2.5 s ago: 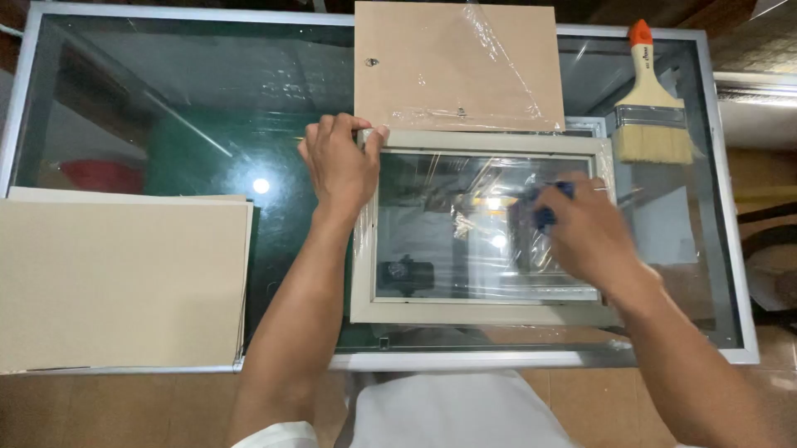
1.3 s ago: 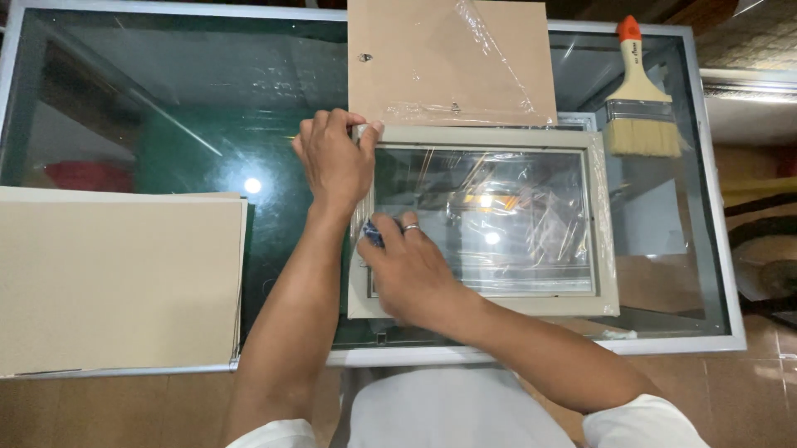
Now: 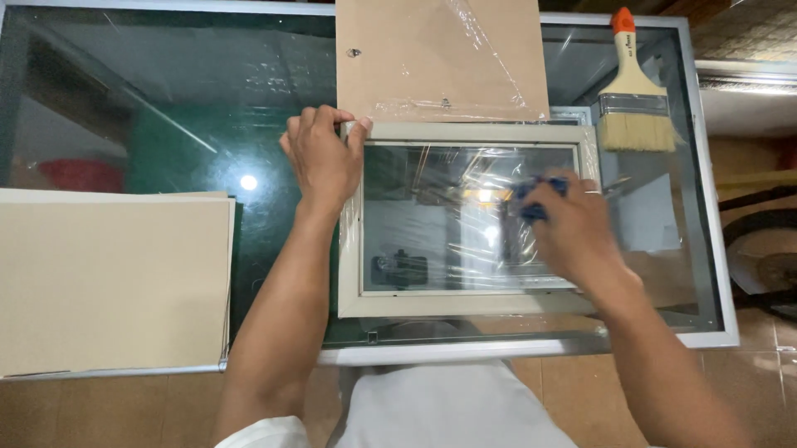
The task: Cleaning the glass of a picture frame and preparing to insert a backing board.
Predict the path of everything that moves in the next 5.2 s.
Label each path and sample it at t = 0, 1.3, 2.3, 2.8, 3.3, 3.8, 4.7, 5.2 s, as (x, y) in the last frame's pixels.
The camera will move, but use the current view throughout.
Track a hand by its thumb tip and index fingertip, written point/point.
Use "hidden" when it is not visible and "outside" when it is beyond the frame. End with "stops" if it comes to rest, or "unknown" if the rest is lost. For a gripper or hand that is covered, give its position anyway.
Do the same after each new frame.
blue patterned cloth: (536, 199) (399, 152) (373, 145) (466, 252) (458, 235) (550, 212) (545, 173) (490, 167)
right hand: (540, 225)/(526, 206) (407, 174)/(388, 163) (388, 180)/(367, 163) (487, 279)/(466, 268) (474, 265)/(449, 249) (551, 234)/(539, 218) (546, 193)/(545, 168) (499, 193)/(489, 168)

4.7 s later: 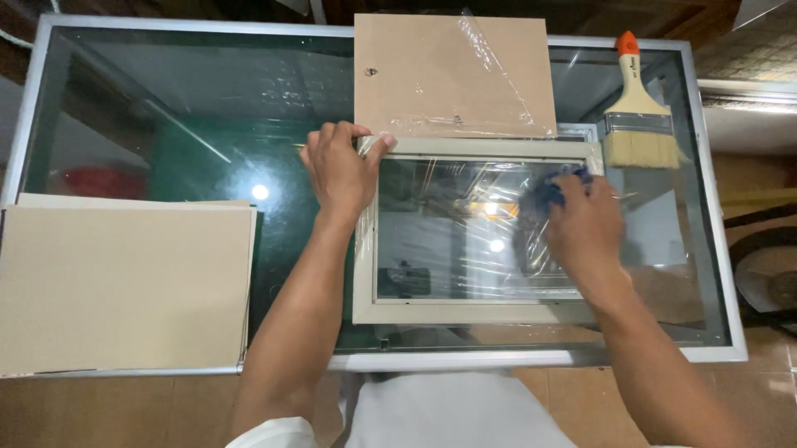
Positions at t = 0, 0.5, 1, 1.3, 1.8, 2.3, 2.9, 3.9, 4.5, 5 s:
blue patterned cloth: (557, 190) (502, 184) (574, 285) (455, 214) (556, 218) (449, 288) (389, 236) (557, 190) (450, 188) (415, 200)
left hand: (390, 143)/(366, 139) (380, 138)/(365, 142) (374, 137)/(367, 140) (377, 136)/(364, 140) (378, 139)/(365, 139) (379, 139)/(365, 141) (380, 136)/(365, 139) (373, 136)/(365, 140) stops
right hand: (558, 210)/(557, 185) (511, 210)/(501, 185) (589, 309)/(570, 288) (474, 231)/(452, 212) (561, 237)/(555, 213) (468, 308)/(447, 295) (413, 262)/(389, 249) (570, 211)/(561, 188) (467, 213)/(450, 194) (425, 226)/(412, 210)

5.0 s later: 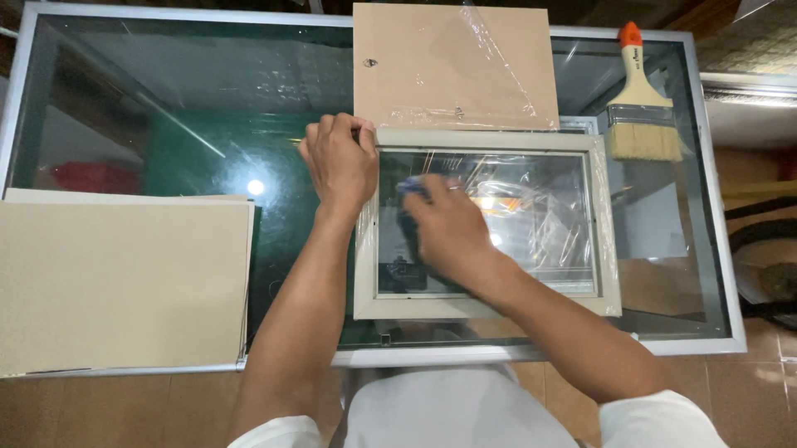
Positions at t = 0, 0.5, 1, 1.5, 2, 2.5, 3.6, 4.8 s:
blue patterned cloth: (413, 195) (574, 214) (568, 195) (465, 230) (430, 232) (456, 223) (418, 255) (576, 171)
left hand: (370, 129)/(363, 133) (370, 128)/(364, 131) (385, 142)/(371, 129) (386, 139)/(368, 130) stops
right hand: (424, 221)/(410, 206) (580, 236)/(570, 215) (567, 214)/(561, 190) (483, 255)/(456, 226) (451, 254)/(425, 225) (468, 246)/(448, 209) (439, 273)/(419, 226) (583, 189)/(588, 156)

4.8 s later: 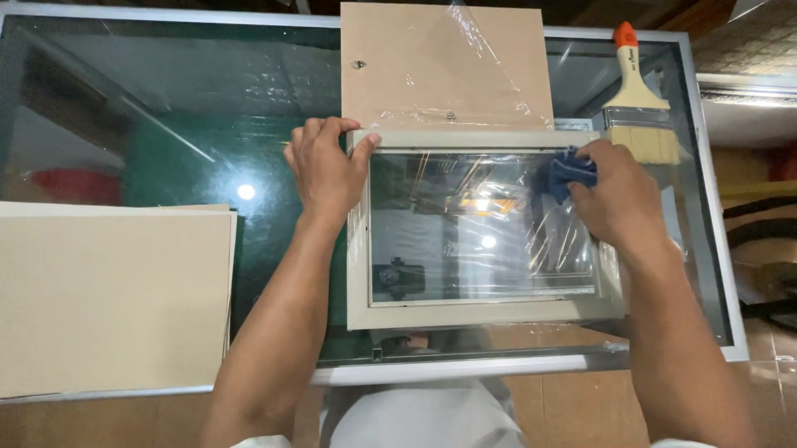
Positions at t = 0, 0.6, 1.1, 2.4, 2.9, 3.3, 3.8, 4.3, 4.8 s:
blue patterned cloth: (570, 174) (425, 263) (588, 257) (565, 168) (435, 241) (507, 205) (569, 183) (479, 267) (416, 251)
right hand: (578, 193)/(583, 159) (446, 287)/(424, 256) (607, 280)/(598, 243) (567, 181)/(583, 157) (451, 260)/(431, 221) (512, 224)/(517, 185) (577, 200)/(590, 176) (496, 270)/(477, 243) (431, 276)/(414, 238)

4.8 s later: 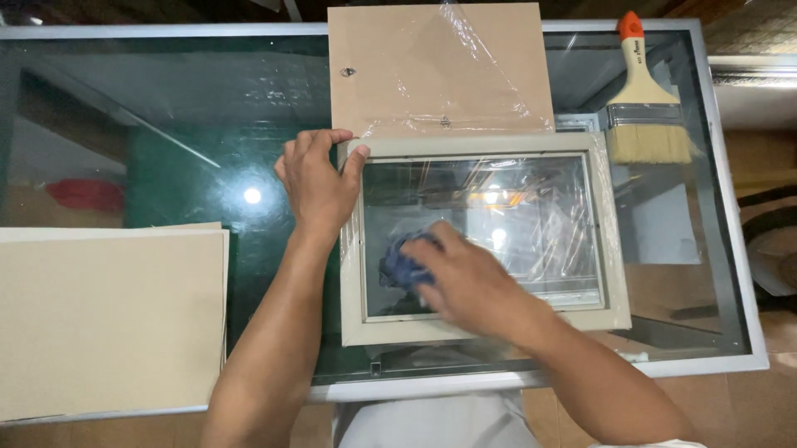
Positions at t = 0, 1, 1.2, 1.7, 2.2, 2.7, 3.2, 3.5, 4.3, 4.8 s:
blue patterned cloth: (410, 263) (465, 203) (562, 162) (434, 246) (438, 233) (575, 173) (506, 248) (567, 214) (482, 196) (503, 162)
right hand: (426, 287)/(408, 249) (472, 219)/(473, 188) (560, 171)/(578, 154) (440, 260)/(432, 223) (438, 263)/(442, 223) (575, 186)/(598, 161) (517, 261)/(509, 240) (573, 224)/(586, 217) (476, 221)/(497, 186) (500, 185)/(521, 147)

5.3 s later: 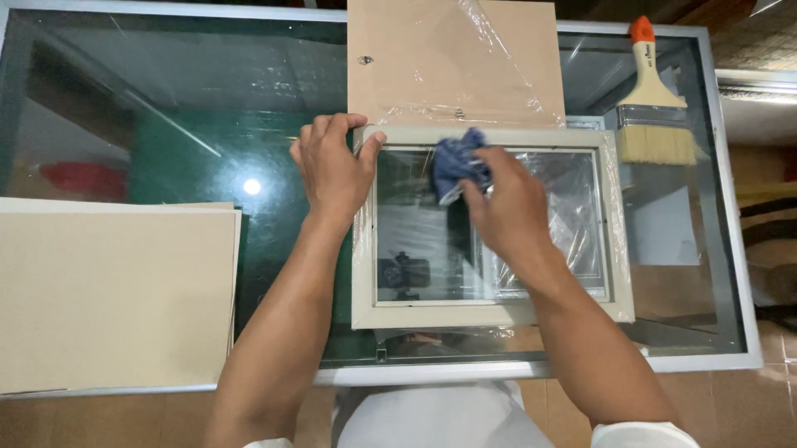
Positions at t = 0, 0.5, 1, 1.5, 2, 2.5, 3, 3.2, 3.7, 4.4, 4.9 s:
blue patterned cloth: (460, 164) (422, 202) (455, 206) (573, 167) (434, 263) (586, 233) (520, 249) (593, 200) (458, 190) (456, 179) (487, 207)
right hand: (463, 188)/(468, 155) (442, 224)/(431, 191) (471, 230)/(462, 194) (584, 189)/(589, 159) (455, 284)/(433, 255) (600, 245)/(597, 246) (542, 269)/(527, 253) (606, 208)/(606, 207) (470, 211)/(463, 180) (467, 198)/(459, 167) (496, 229)/(489, 203)

